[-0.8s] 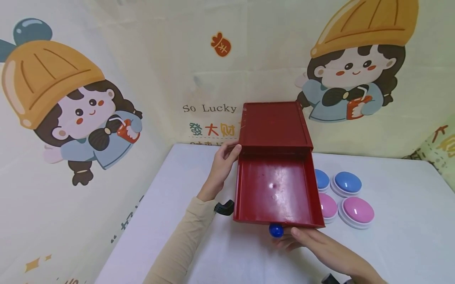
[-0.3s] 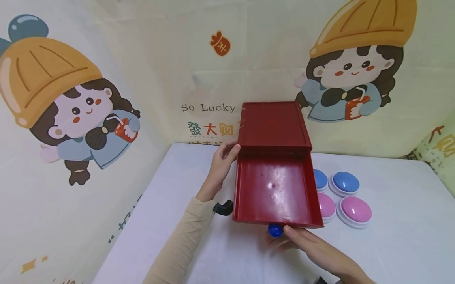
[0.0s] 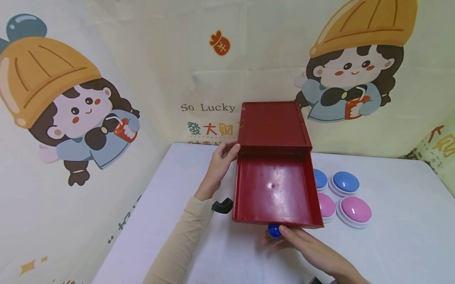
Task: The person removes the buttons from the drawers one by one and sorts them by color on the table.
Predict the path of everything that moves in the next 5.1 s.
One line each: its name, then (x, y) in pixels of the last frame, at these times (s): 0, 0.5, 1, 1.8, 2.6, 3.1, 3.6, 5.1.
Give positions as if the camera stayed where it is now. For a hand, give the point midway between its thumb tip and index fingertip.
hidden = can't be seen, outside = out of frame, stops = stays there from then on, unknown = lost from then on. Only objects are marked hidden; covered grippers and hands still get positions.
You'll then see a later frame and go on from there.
red drawer with blue knob: (276, 192) (274, 190) (275, 186) (275, 181) (275, 175) (274, 170) (274, 167) (274, 160)
right hand: (273, 230) (270, 230) (271, 227) (271, 218) (271, 206) (270, 197) (270, 191) (270, 172)

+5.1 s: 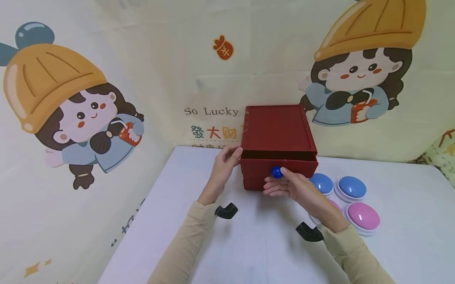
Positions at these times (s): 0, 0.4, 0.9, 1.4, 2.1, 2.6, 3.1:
right hand: (274, 177) (274, 173) (274, 170) (275, 168) (275, 168) (278, 167) (292, 169)

